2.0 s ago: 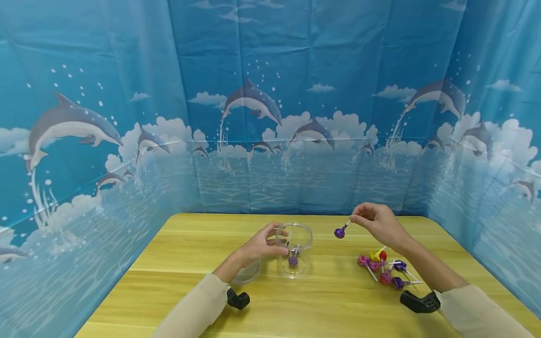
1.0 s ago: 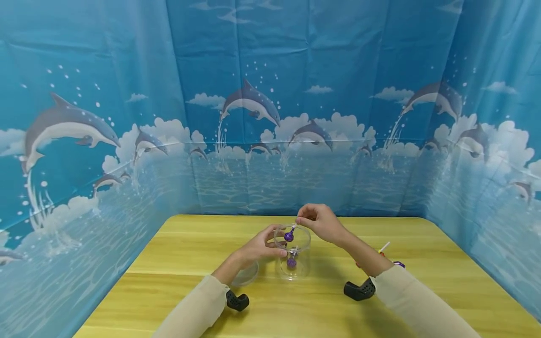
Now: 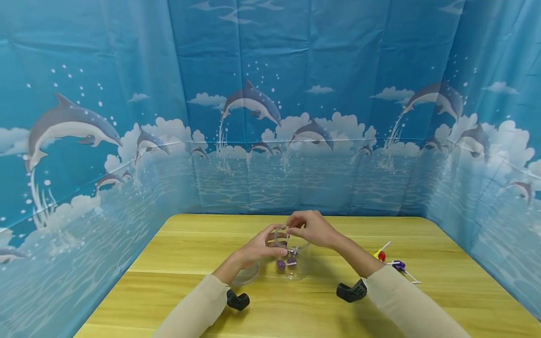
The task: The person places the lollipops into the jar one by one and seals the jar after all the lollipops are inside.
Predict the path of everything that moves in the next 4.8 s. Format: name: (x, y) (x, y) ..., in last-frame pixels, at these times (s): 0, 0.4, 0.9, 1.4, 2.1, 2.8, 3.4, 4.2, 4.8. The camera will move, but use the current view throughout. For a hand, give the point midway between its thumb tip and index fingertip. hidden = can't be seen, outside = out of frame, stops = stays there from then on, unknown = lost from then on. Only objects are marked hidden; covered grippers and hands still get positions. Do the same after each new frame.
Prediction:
right hand: (295, 230) (303, 230) (317, 227) (337, 230) (367, 236) (390, 256) (415, 277) (416, 284) (412, 274)

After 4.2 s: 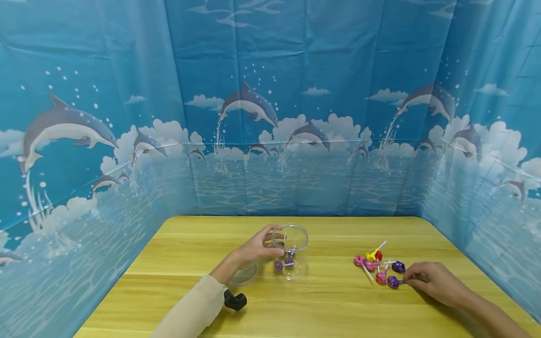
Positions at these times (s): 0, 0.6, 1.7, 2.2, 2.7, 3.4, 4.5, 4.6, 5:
purple lollipop: (394, 282) (390, 272) (355, 241) (330, 234) (316, 227) (288, 235) (286, 258) stops
right hand: (413, 283) (409, 273) (376, 241) (350, 232) (336, 226) (306, 230) (292, 232) (294, 231) (306, 232)

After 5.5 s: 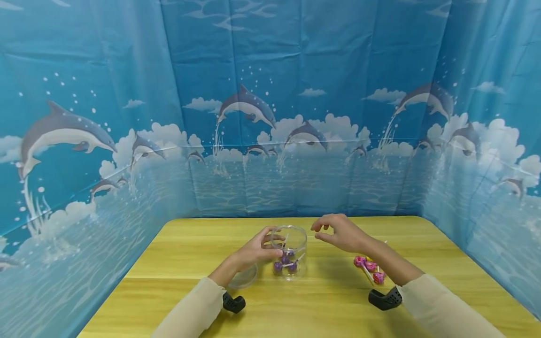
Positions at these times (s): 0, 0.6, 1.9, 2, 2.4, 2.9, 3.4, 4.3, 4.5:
dark purple lollipop: (396, 263) (396, 263) (396, 263) (396, 263) (396, 263) (398, 266) (392, 254) (363, 238) (355, 236)
right hand: (321, 234) (348, 238) (416, 267) (419, 272) (418, 271) (421, 268) (413, 255) (384, 239) (375, 235)

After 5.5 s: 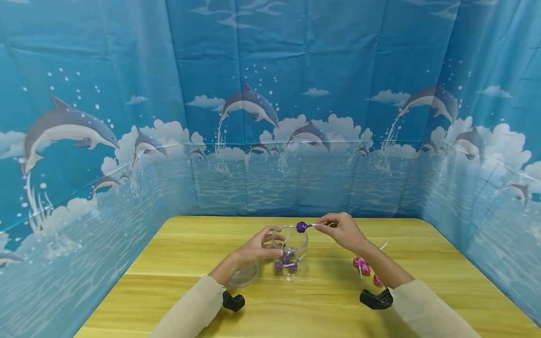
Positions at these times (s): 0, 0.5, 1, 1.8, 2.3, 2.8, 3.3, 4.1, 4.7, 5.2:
dark purple lollipop: (303, 226) (284, 234) (278, 242) (279, 260) stops
right hand: (323, 226) (302, 230) (289, 235) (298, 229) (313, 228) (334, 230) (356, 236) (393, 269) (399, 280) (400, 285)

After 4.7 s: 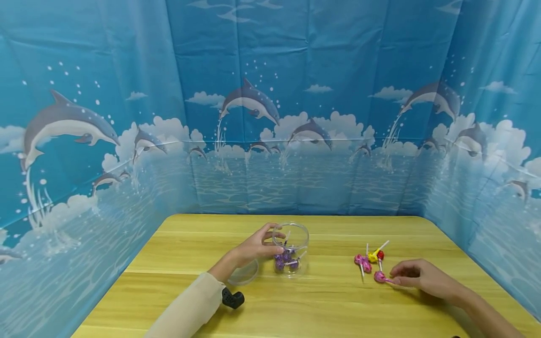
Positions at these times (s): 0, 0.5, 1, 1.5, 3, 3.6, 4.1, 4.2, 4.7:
pink lollipop: (380, 277) (381, 277) (383, 274) (381, 261) (298, 224) (311, 256) stops
right hand: (400, 278) (401, 283) (402, 272) (398, 258) (311, 220) (306, 227) (312, 224) (315, 224) (331, 226)

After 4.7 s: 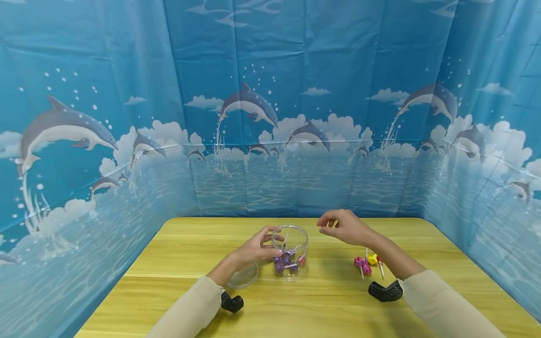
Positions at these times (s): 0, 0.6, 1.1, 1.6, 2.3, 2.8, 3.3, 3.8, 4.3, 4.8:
red lollipop: (380, 260) (380, 260) (380, 260) (380, 260) (380, 260) (376, 253) (376, 246) (373, 238) (369, 232) (356, 228)
right hand: (327, 230) (352, 232) (375, 239) (390, 257) (389, 272) (400, 268) (403, 254) (400, 244) (396, 238) (383, 232)

